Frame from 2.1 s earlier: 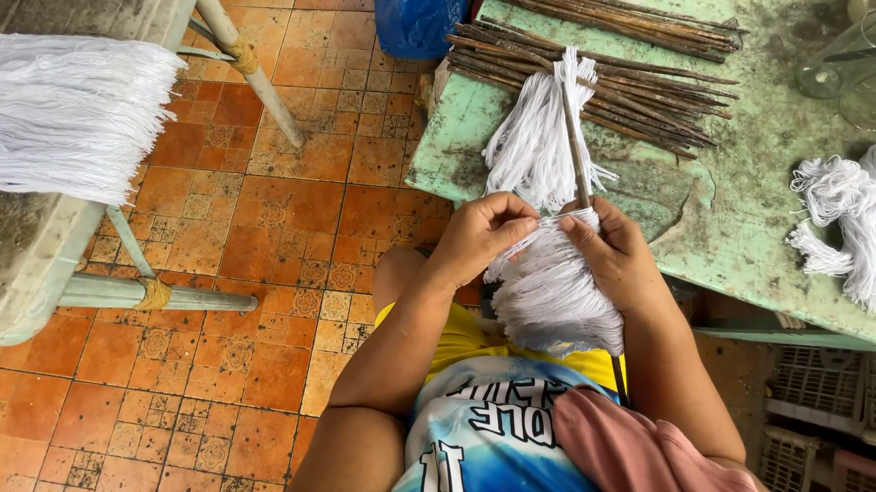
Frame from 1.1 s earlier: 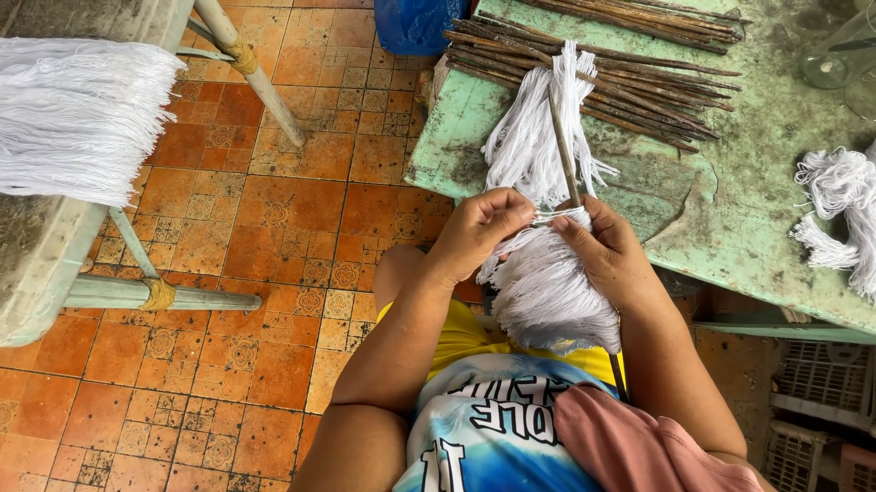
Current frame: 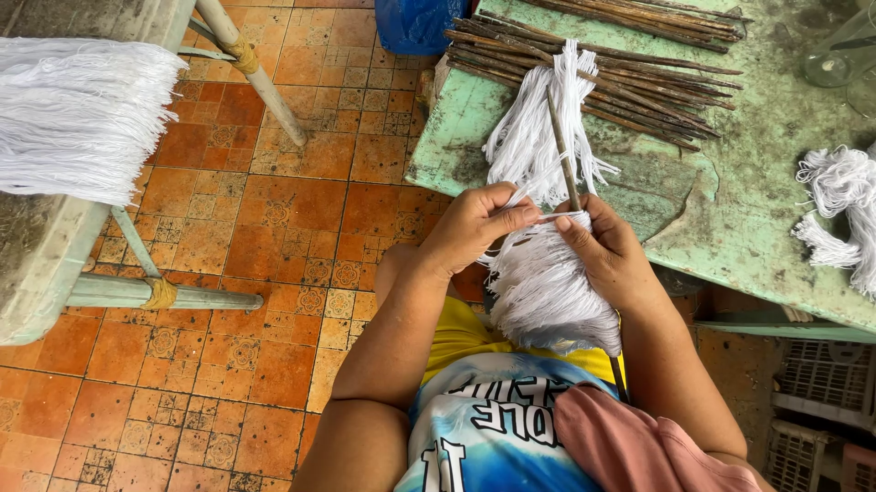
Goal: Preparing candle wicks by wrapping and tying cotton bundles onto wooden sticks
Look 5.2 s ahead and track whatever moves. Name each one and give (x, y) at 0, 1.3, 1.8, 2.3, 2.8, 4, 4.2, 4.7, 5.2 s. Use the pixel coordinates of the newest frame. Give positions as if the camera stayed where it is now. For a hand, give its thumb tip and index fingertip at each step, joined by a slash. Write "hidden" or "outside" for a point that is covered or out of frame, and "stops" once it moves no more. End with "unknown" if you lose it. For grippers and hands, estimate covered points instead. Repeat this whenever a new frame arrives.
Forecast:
small bunch of white cotton wicks: (527, 200) (528, 197) (524, 199) (528, 191) (526, 187) (524, 187) (523, 182) (522, 180) (529, 188)
left hand: (531, 217)/(532, 219) (545, 207)/(543, 211) (542, 233)/(537, 229) (531, 214)/(530, 221) (531, 205)/(533, 204) (526, 193)/(526, 212) (527, 191)/(530, 205) (523, 183)/(529, 195) (524, 200)/(530, 208)
right hand: (560, 217)/(551, 214) (551, 216)/(544, 217) (555, 223)/(544, 219) (547, 232)/(543, 218) stops

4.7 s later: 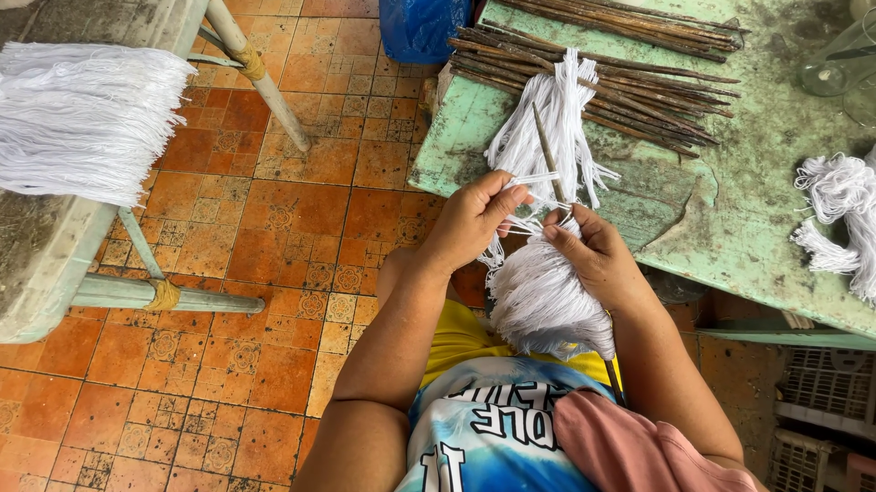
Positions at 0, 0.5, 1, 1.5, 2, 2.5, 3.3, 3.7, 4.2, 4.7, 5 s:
small bunch of white cotton wicks: (523, 183) (530, 192) (530, 193) (529, 192) (528, 195) (531, 199) (533, 207) (529, 198) (531, 204) (533, 201) (529, 210)
left hand: (524, 186)/(530, 198) (525, 203)/(531, 211) (520, 203)/(535, 206) (528, 204)/(526, 216) (530, 209)/(524, 222) (533, 215)/(529, 223) (532, 228)/(525, 237) (525, 204)/(522, 218) (533, 218)/(525, 227) (532, 214)/(527, 223) (537, 234)/(526, 231)

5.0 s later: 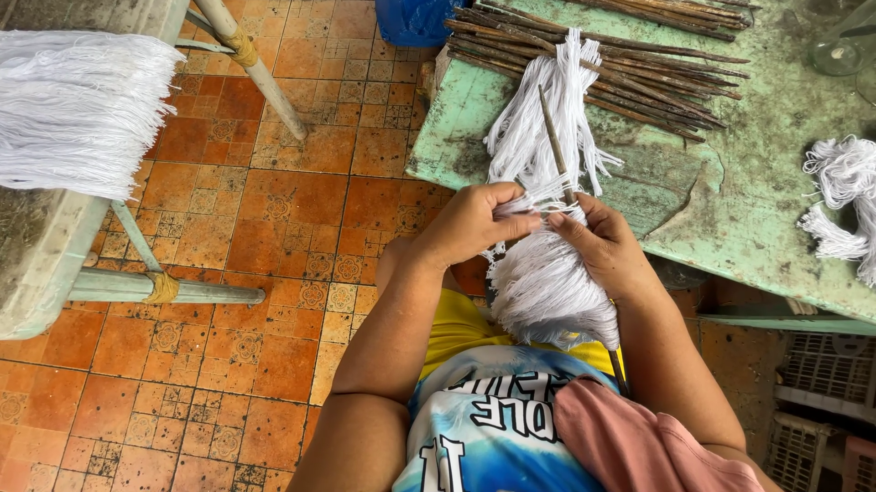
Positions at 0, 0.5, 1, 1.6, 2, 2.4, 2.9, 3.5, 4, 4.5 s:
small bunch of white cotton wicks: (528, 200) (530, 181) (521, 176) (513, 167) (521, 176) (526, 182) (521, 172) (527, 189) (525, 183) (524, 190)
left hand: (536, 224)/(526, 222) (521, 181)/(520, 192) (529, 183)/(521, 176) (509, 174)/(511, 181) (521, 191)/(515, 200) (523, 205)/(518, 217) (519, 180)/(520, 198) (552, 235)/(529, 211) (519, 204)/(514, 202) (527, 215)/(521, 220)
right hand: (545, 216)/(541, 215) (542, 229)/(538, 220) (527, 233)/(530, 236) (553, 227)/(544, 216) (559, 207)/(549, 215) (552, 205)/(546, 194) (541, 207)/(543, 215) (538, 216)/(545, 219) (548, 206)/(549, 220) (543, 221)/(546, 229)

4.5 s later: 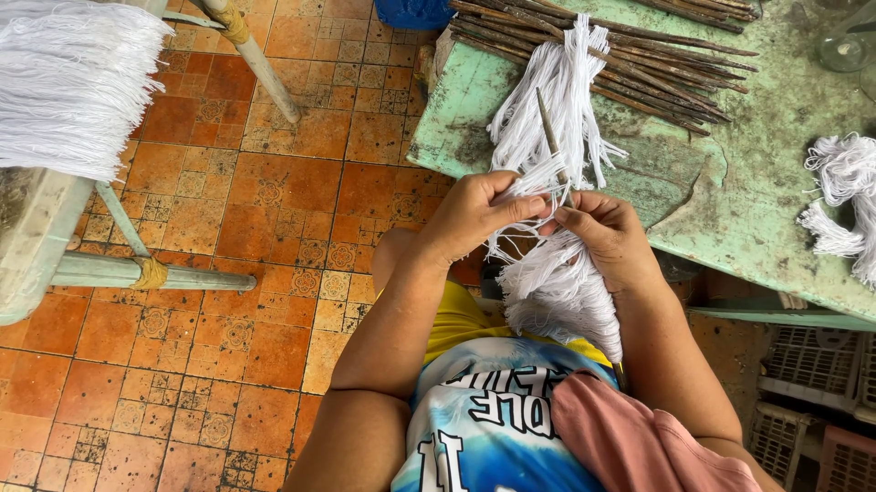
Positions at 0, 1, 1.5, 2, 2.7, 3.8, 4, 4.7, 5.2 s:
wooden stick loaded with white cotton wicks: (564, 287) (566, 287) (565, 289) (561, 294) (565, 294) (619, 259) (621, 227) (643, 237) (628, 319)
small bunch of white cotton wicks: (534, 179) (535, 175) (533, 180) (525, 188) (522, 173) (570, 145) (577, 148) (597, 150) (632, 195)
left hand: (536, 205)/(529, 209) (530, 189)/(534, 196) (529, 200)/(527, 204) (536, 223)/(530, 214) (516, 188)/(506, 188) (532, 1)/(533, 5) outside outside outside
right hand: (551, 211)/(553, 220) (558, 207)/(556, 217) (548, 218)/(553, 217) (541, 222)/(547, 226) (543, 234)/(551, 225) (617, 163)/(597, 112) (613, 161)/(589, 127) (654, 151)/(638, 110) (668, 205)/(604, 179)

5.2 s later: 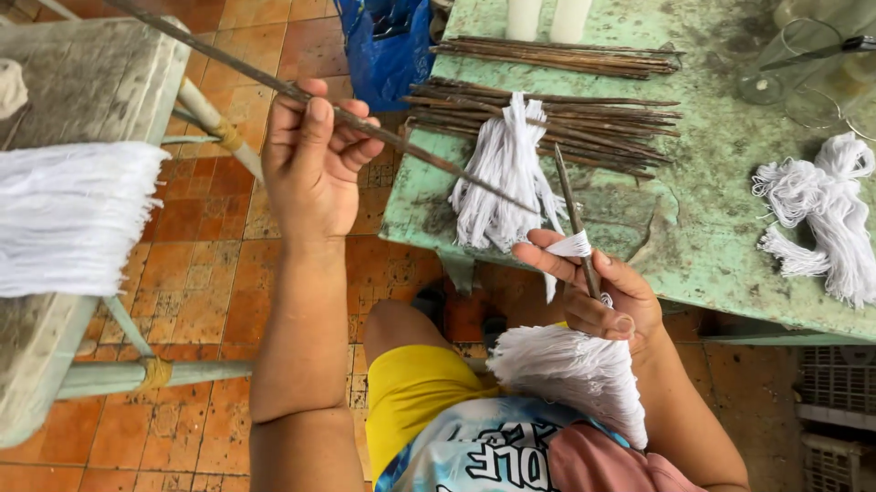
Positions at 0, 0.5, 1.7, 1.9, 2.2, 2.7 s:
wooden stick loaded with white cotton wicks: (582, 369) (574, 381) (560, 359) (569, 354) (574, 346) (569, 371)
small bunch of white cotton wicks: (564, 250) (546, 262) (523, 247) (534, 247) (559, 239) (481, 178)
thin dark wooden stick: (335, 113) (366, 130) (492, 239) (494, 231) (483, 242) (403, 213)
left hand: (321, 109)/(322, 90) (350, 121)/(350, 105) (500, 243)/(495, 220) (476, 238)/(483, 220) (470, 295)/(474, 277) (422, 205)/(416, 156)
right hand: (596, 255)/(538, 238) (584, 269)/(521, 248) (553, 247)/(523, 246) (568, 240)/(538, 242) (591, 227)/(558, 217) (537, 278)/(531, 219)

